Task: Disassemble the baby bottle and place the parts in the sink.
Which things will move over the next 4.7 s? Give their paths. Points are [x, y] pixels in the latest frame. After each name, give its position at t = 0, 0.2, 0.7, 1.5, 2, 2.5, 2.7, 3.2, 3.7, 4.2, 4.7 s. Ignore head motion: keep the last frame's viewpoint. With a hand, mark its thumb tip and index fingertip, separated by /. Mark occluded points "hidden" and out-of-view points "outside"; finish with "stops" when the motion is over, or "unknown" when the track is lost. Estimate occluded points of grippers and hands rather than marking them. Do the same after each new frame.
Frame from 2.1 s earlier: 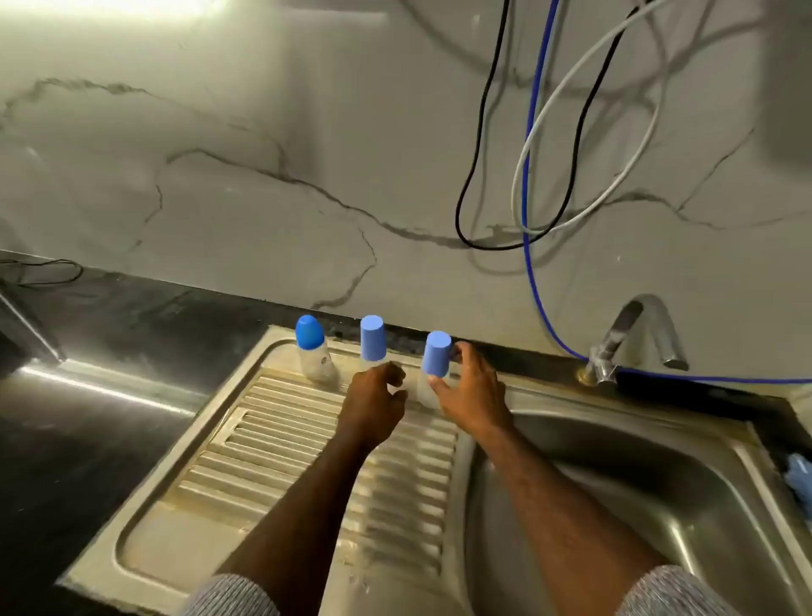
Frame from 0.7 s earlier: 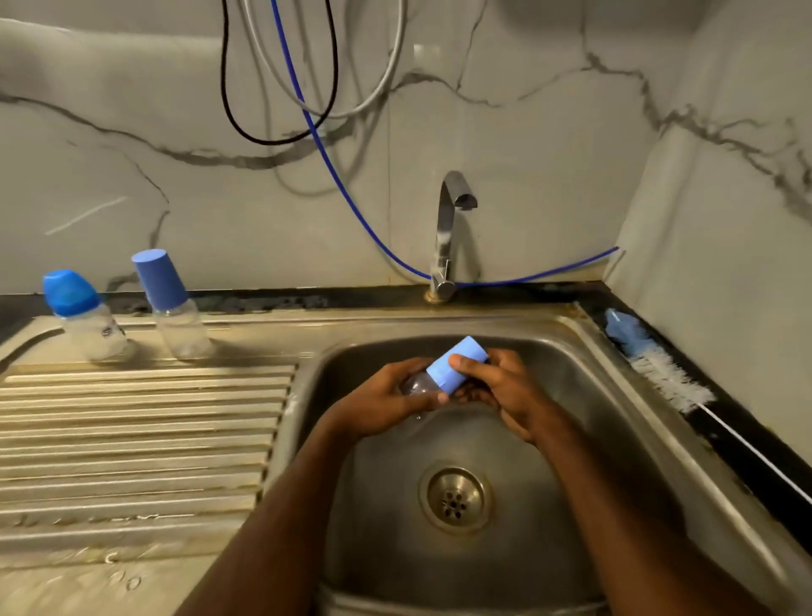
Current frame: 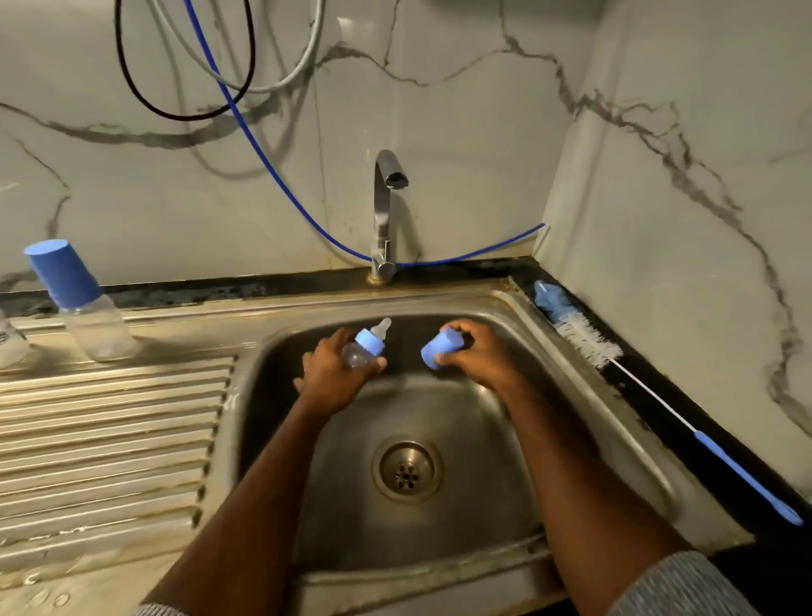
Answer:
small clear baby bottle body: [357, 357] [375, 370] [372, 377] [377, 362] [378, 340] [372, 345] [369, 340] [370, 343] [370, 345] [376, 373] [343, 392]
periwinkle bottle cap: [441, 347] [465, 380] [469, 392] [467, 401] stops
periwinkle screw ring: [369, 342] [386, 351] [379, 346] [400, 358] [418, 335] [408, 332] [403, 322] [404, 330] [404, 328] [417, 317] [394, 361]
clear silicone nipple: [382, 328] [394, 334] [385, 328] [421, 351] [425, 340] [429, 328] [421, 316] [426, 315] [432, 314] [437, 314] [409, 350]
left hand: [384, 363]/[355, 337] [400, 377]/[382, 347] [392, 369]/[376, 350] [400, 383]/[387, 342] [383, 361]/[373, 328] [366, 328]/[373, 350] [357, 323]/[370, 341] [360, 324]/[369, 342] [357, 324]/[368, 344] [374, 402]/[368, 369] [357, 419]/[338, 378]
right hand: [438, 363]/[441, 336] [469, 396]/[463, 382] [468, 405]/[474, 399] [396, 348]/[405, 358] [415, 324]/[409, 339] [407, 342]/[404, 321] [405, 334]/[404, 305] [406, 322]/[398, 317] [405, 317]/[399, 312] [419, 336]/[417, 303] [394, 372]/[391, 345]

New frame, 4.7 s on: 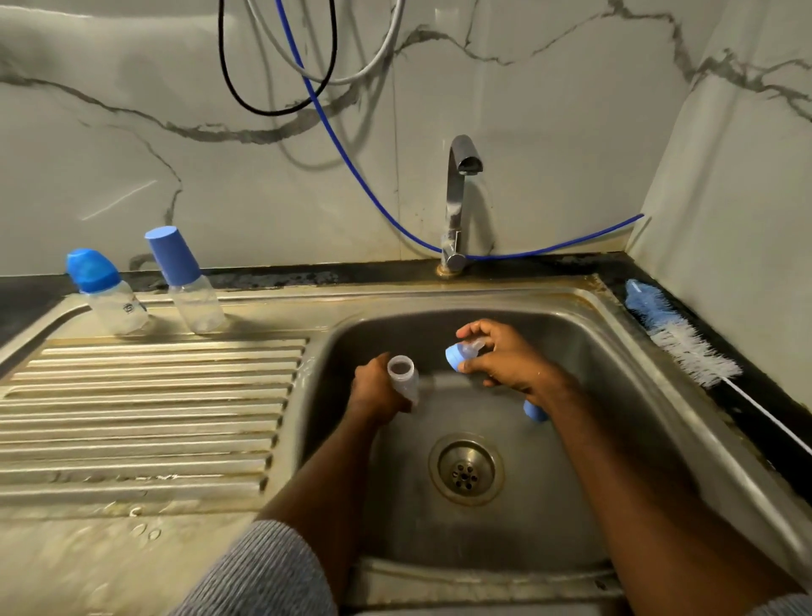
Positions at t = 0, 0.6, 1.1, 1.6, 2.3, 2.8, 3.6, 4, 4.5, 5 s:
small clear baby bottle body: [405, 382] [393, 388] [389, 397] stops
periwinkle screw ring: [458, 357] [451, 364] [451, 359] [445, 352] [433, 343] [435, 341] [440, 336] [432, 340] [496, 385] [492, 406]
clear silicone nipple: [475, 347] [468, 354] [472, 353] [463, 349] [449, 342] [440, 338] [425, 333] [419, 340] [417, 349] [427, 355]
left hand: [417, 411]/[400, 369] [404, 419]/[385, 379] [401, 381]/[379, 335] [445, 370]/[442, 339] [433, 352]/[433, 331] [435, 348]/[435, 328] [435, 340]/[435, 329] [426, 342]/[427, 335] [428, 357]/[422, 347] [437, 366]/[431, 355]
right hand: [457, 368]/[456, 340] [452, 374]/[451, 350] [451, 368]/[455, 346] [449, 353]/[452, 346] [449, 347]/[447, 332] [446, 340]/[446, 334] [446, 333]/[445, 327] [442, 345]/[440, 328] [494, 390]/[498, 373] [489, 410]/[495, 389]

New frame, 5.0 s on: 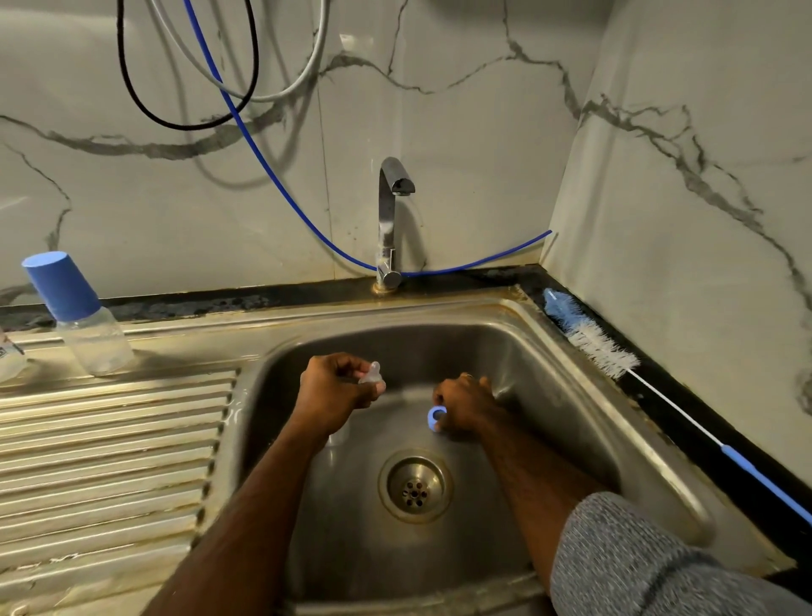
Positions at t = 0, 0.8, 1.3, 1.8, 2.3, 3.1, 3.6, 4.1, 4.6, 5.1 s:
clear silicone nipple: [372, 375] [383, 392] [387, 420] stops
clear baby bottle body: [98, 343] [98, 343] [98, 343] [98, 343] [98, 343] [260, 355] [405, 382] [385, 389] [386, 391] [394, 405]
periwinkle bottle cap: [61, 286] [61, 286] [61, 286] [61, 286] [61, 286] [290, 309] [433, 346] [428, 370] [483, 361] [501, 441]
periwinkle screw ring: hidden hidden hidden hidden hidden [266, 335] [421, 367] [408, 385] [406, 378] [408, 375]
left hand: [382, 385]/[374, 374] [346, 378]/[329, 367] [353, 385]/[340, 372] [242, 346]/[240, 358] [26, 378]/[14, 387] [267, 389]/[223, 326] [435, 388]/[414, 361] [408, 409]/[410, 356] [415, 399]/[398, 371] [421, 393]/[408, 369]
right hand: [434, 423]/[437, 401] [385, 384]/[384, 378] [390, 414]/[388, 406] [307, 338]/[300, 333] [50, 300]/[34, 237] [271, 310]/[292, 274] [431, 340]/[436, 327] [418, 367]/[419, 354] [472, 344]/[476, 346] [507, 436]/[492, 424]

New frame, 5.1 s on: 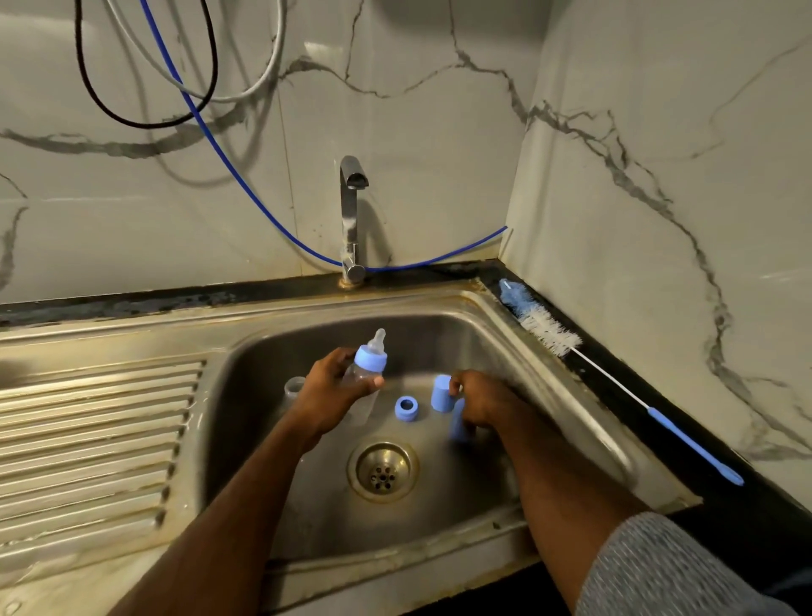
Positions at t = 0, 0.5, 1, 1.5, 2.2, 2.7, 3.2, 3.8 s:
clear baby bottle body: [360, 392] [370, 395] [362, 381] [364, 355] [357, 361] [358, 357] [365, 380] [300, 409]
periwinkle screw ring: [370, 359] [385, 362] [384, 374] [405, 351] [393, 347] [397, 340] [403, 336] [386, 379]
clear silicone nipple: [378, 340] [393, 344] [401, 366] hidden hidden [418, 333] [422, 332] hidden
left hand: [383, 376]/[371, 355] [392, 382]/[383, 367] [388, 399]/[374, 365] [368, 372]/[356, 346] [345, 343]/[355, 364] [361, 352]/[351, 352] [366, 409]/[365, 364] [316, 452]/[303, 383]
right hand: [467, 416]/[453, 405] [466, 419]/[453, 413] [394, 344]/[397, 353] [393, 335]/[395, 354] [387, 327]/[388, 350] [399, 359]/[390, 328] [402, 339]/[404, 309] [382, 391]/[378, 362]

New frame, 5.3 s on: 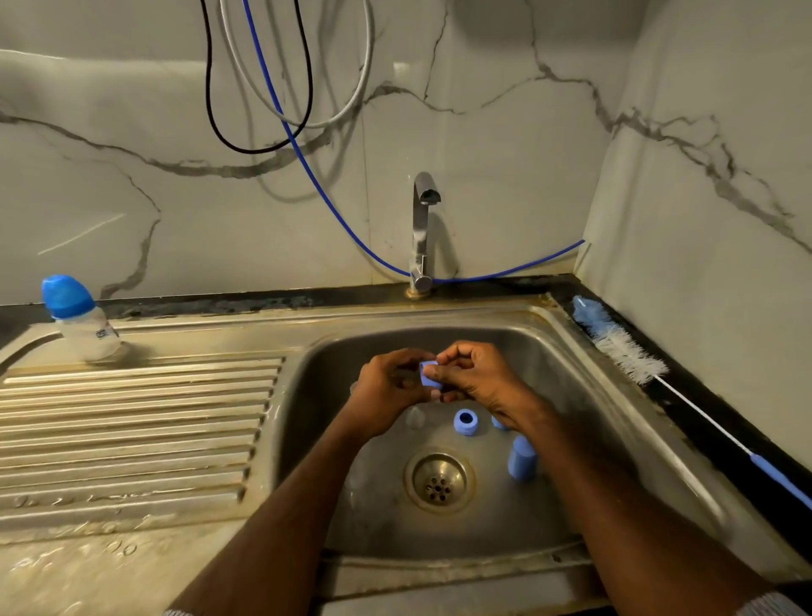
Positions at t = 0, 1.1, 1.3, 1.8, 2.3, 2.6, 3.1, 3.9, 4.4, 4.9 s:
periwinkle screw ring: [430, 373] [418, 361] [417, 361] [421, 358] [426, 362] [425, 366] [418, 358] [480, 443] [478, 464] [481, 466]
clear silicone nipple: hidden hidden hidden [434, 360] [417, 362] [415, 364] [407, 361] [410, 380] [412, 376] [405, 381]
left hand: [436, 395]/[433, 359] [420, 368]/[426, 356] [421, 371]/[424, 354] [424, 371]/[427, 349] [432, 374]/[428, 349] [429, 378]/[426, 354] [421, 372]/[416, 357] [411, 391]/[406, 372] [420, 393]/[409, 376] [412, 398]/[404, 378]
right hand: [425, 371]/[432, 366] [428, 361]/[429, 359] [431, 366]/[430, 359] [435, 365]/[436, 356] [439, 365]/[434, 359] [439, 370]/[433, 363] [429, 357]/[425, 354] [483, 457]/[481, 431] [492, 457]/[484, 441] [423, 378]/[419, 358]

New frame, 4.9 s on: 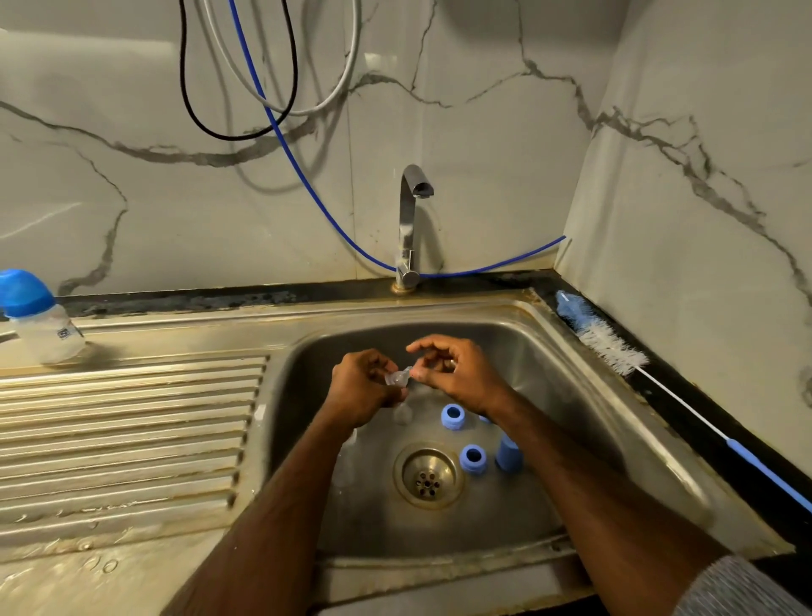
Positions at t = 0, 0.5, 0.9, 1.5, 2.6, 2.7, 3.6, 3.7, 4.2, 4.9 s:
clear silicone nipple: [398, 377] [408, 394] [401, 442] [387, 464] stops
baby bottle with bright blue domed cap: [39, 316] [39, 316] [39, 316] [39, 316] [39, 316] [39, 316] [206, 323] [276, 333] [428, 378] [415, 380]
left hand: [404, 394]/[395, 374] [371, 391]/[359, 371] [359, 386]/[348, 378] [360, 374]/[350, 377] outside outside [177, 367]/[146, 318] [255, 371]/[230, 316] [435, 403]/[421, 355] [413, 393]/[414, 360]
right hand: [415, 374]/[411, 354] [406, 399]/[406, 391] [402, 442]/[400, 431] [394, 450]/[386, 437] [59, 340]/[43, 303] [26, 329]/[6, 274] [182, 318]/[205, 293] [263, 330]/[275, 310] [428, 371]/[430, 359] [421, 375]/[412, 356]

